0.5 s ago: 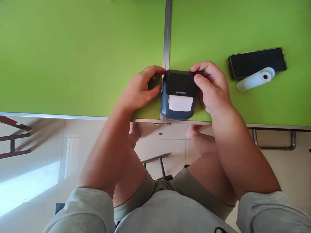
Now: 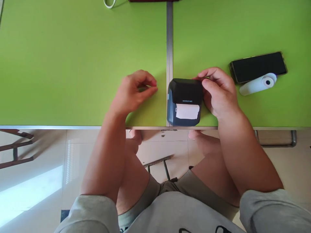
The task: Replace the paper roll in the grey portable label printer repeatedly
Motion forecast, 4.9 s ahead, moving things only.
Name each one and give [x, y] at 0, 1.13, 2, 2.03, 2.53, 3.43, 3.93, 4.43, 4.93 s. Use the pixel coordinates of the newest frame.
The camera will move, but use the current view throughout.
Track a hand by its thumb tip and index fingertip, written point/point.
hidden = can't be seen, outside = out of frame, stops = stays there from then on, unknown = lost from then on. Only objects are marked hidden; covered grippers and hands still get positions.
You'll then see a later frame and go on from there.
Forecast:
grey portable label printer: [185, 102] [186, 103] [186, 96] stops
small paper roll with wide black core: [187, 111] [187, 111] [187, 111] [187, 111] [185, 100] [231, 83] [219, 79] [224, 82] [224, 82]
white paper roll with narrow core: [259, 84] [259, 84] [259, 84] [259, 84] [259, 84] [259, 84] [259, 84] [259, 84] [252, 83]
left hand: [157, 90]/[157, 88] [180, 129]/[168, 93] [180, 128]/[167, 92] [180, 128]/[167, 92] [179, 129]/[168, 92] [180, 128]/[168, 91] [182, 128]/[167, 91] [180, 129]/[168, 90] [180, 128]/[171, 91]

